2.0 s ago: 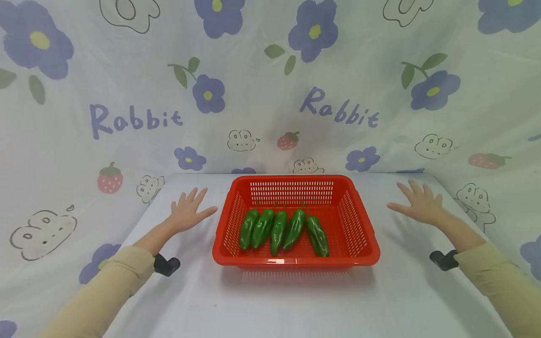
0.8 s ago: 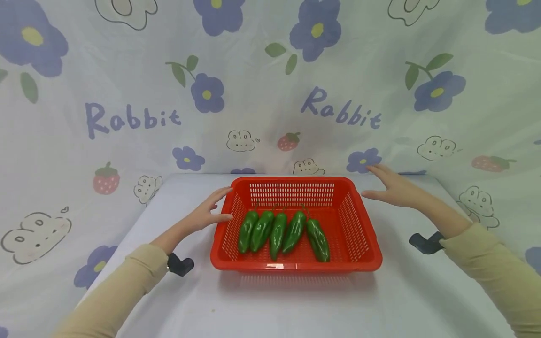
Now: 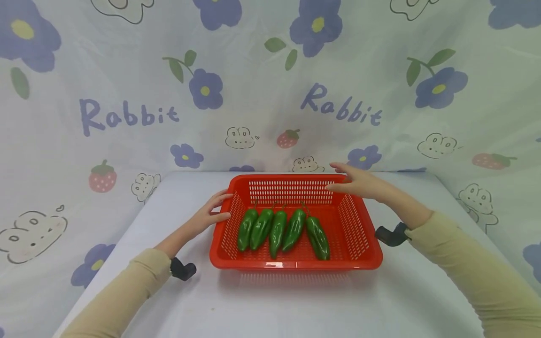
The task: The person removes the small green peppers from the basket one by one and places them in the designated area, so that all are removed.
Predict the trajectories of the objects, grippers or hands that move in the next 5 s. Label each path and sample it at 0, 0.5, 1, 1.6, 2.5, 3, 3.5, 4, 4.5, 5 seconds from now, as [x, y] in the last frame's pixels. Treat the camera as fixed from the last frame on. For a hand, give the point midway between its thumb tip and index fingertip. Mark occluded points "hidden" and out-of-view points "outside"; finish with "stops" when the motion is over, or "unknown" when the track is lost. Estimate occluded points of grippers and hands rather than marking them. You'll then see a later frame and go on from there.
green pepper: [318, 238] [318, 238] [318, 238] [318, 238] [319, 239] [318, 236] [314, 230] [317, 217] [339, 194] [355, 182]
right hand: [321, 177] [308, 188] [303, 201] [302, 216] [302, 228] [301, 223] [298, 216] [302, 202] [327, 176] [346, 165]

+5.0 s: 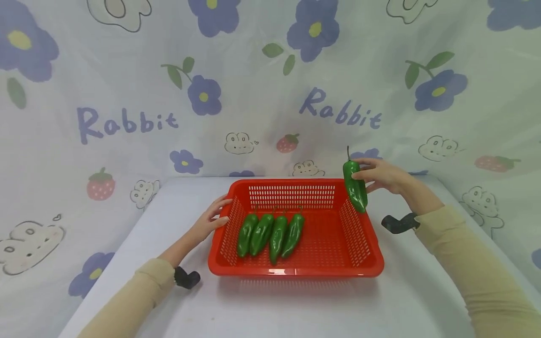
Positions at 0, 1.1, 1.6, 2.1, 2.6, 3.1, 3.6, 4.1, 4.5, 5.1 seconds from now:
green pepper: [355, 186] [373, 197] [375, 206] [375, 213] [373, 214] stops
right hand: [346, 169] [368, 182] [368, 192] [368, 199] [369, 201] [374, 196] [368, 185] [347, 176] [328, 176] [305, 190]

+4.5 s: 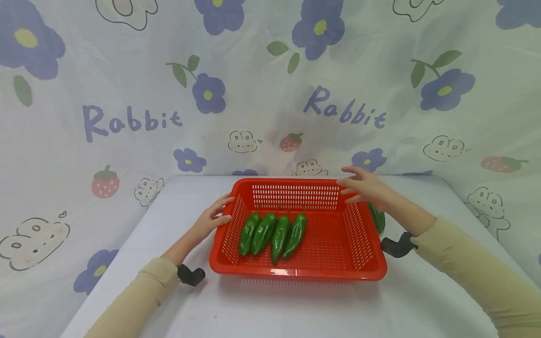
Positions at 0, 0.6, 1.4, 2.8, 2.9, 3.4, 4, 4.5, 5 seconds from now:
green pepper: [297, 236] [297, 236] [297, 236] [296, 237] [296, 238] [296, 232] [298, 221] [306, 208] [327, 195]
right hand: [332, 176] [309, 190] [291, 212] [282, 224] [282, 225] [283, 217] [286, 206] [295, 192] [317, 179]

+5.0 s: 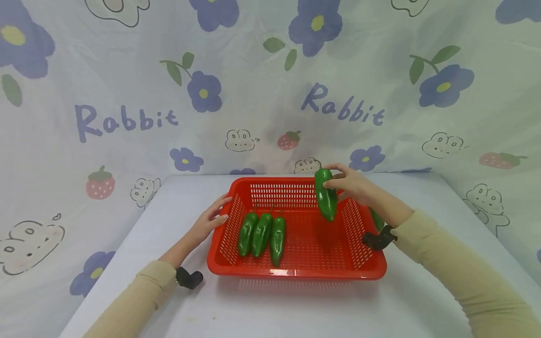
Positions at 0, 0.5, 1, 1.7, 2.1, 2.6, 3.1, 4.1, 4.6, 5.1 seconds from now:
green pepper: [325, 194] [350, 190] [373, 187] [385, 190] [387, 195] [390, 203] [392, 210] stops
right hand: [315, 178] [340, 172] [363, 168] [376, 173] [378, 178] [381, 187] [383, 195] [383, 200] [385, 189] [374, 176]

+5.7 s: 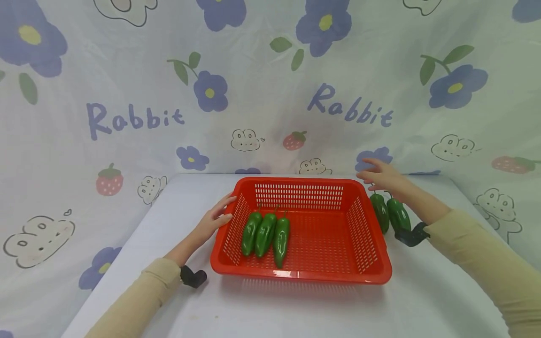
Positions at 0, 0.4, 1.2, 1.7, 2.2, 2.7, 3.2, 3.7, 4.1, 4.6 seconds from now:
right hand: [353, 166] [332, 168] [294, 190] [282, 204] [275, 218] [272, 225] [269, 227] [268, 229] [270, 228] [273, 225]

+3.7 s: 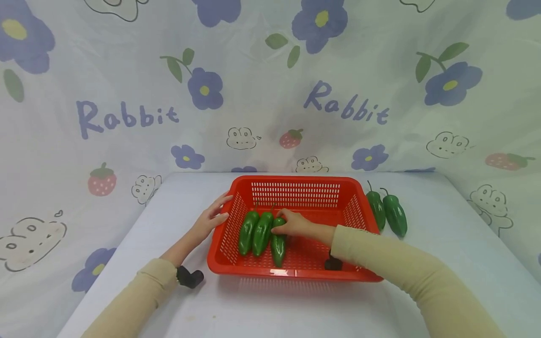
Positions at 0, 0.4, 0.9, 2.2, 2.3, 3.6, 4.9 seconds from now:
green pepper: [278, 240] [280, 241] [285, 239] [290, 217] [290, 215] [319, 194] [377, 194]
right hand: [265, 227] [267, 227] [270, 224] [275, 198] [276, 197] [311, 174] [372, 171]

